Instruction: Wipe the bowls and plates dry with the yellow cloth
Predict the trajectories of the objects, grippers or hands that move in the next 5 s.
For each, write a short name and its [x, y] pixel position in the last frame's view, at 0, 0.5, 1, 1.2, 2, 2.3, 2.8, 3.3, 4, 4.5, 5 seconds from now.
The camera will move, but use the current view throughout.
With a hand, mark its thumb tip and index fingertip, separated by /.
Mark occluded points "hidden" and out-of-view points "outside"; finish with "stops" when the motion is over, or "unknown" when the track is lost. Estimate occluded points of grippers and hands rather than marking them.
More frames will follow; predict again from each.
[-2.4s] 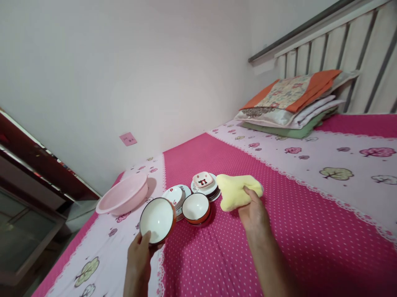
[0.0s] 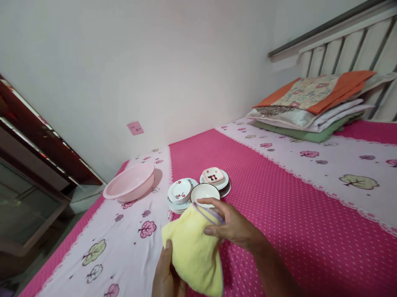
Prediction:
yellow cloth: [194, 247] [196, 268] [174, 242] [151, 198] [179, 186] [177, 191] stops
stack of orange bowls: [207, 213] [207, 213] [207, 213] [207, 213] [207, 213] [207, 213] [207, 213] [207, 213] [207, 213] [207, 213] [214, 217]
right hand: [203, 233]/[197, 202] [196, 257]/[187, 237] [202, 214]/[200, 210] [213, 201]/[212, 198] [209, 214]/[209, 218] [201, 248]/[208, 255] [219, 244]/[210, 223] [232, 240]/[222, 210] [241, 246]/[228, 224] [234, 246]/[230, 249] [233, 243]/[233, 250]

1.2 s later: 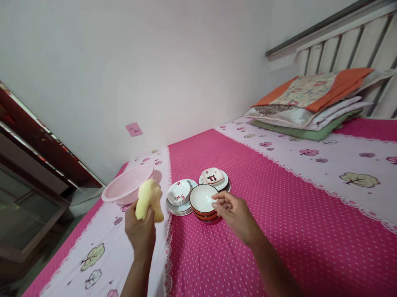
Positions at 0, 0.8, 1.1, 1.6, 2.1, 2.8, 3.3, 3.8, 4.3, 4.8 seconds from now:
orange bowl with white interior: [204, 199] [204, 199] [204, 199] [204, 199] [204, 199] [204, 199] [204, 199] [206, 202] [189, 237] [140, 219]
yellow cloth: [150, 200] [178, 188] [176, 192] stops
stack of orange bowls: [206, 217] [206, 217] [206, 217] [206, 217] [206, 217] [206, 217] [206, 217] [213, 219] [205, 245] [153, 227]
left hand: [150, 205]/[139, 199] [183, 199]/[175, 188] [190, 269]/[187, 258] [169, 282]/[154, 242] [164, 282]/[151, 245] [182, 279]/[171, 247] [186, 219]/[188, 218] [202, 200]/[205, 202] [190, 255]/[184, 235] [137, 218]/[140, 220]
right hand: [212, 203]/[211, 200] [208, 216]/[208, 220] [201, 251]/[208, 258] [218, 247]/[209, 225] [232, 242]/[221, 212] [241, 247]/[228, 225] [235, 248]/[231, 252] stops

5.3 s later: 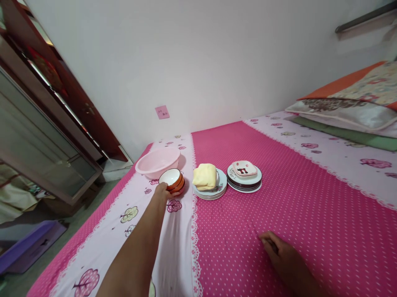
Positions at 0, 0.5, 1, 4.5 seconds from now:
stack of white floral plates: [210, 189] [210, 189] [211, 187] [157, 220]
left hand: [167, 175]/[169, 178] [166, 179]/[167, 182] [201, 185]/[203, 187] [230, 178]/[232, 180]
right hand: [263, 239]/[260, 240] [263, 238]/[260, 241] [263, 239]/[260, 242] [253, 165]/[252, 167]

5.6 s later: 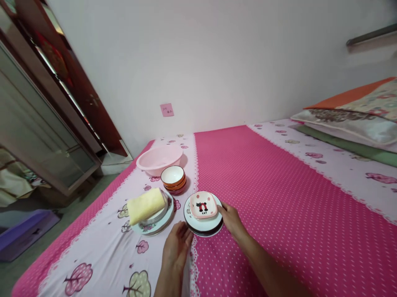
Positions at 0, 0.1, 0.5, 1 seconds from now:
stack of plates with pink cat dish: [203, 212] [201, 214] [199, 214] [194, 215]
left hand: [182, 223]/[183, 222] [168, 229]/[170, 228] [152, 231]/[157, 225] [137, 231]/[141, 229]
right hand: [216, 203]/[213, 200] [214, 206]/[211, 201] [213, 209]/[210, 203] [205, 210]/[203, 203]

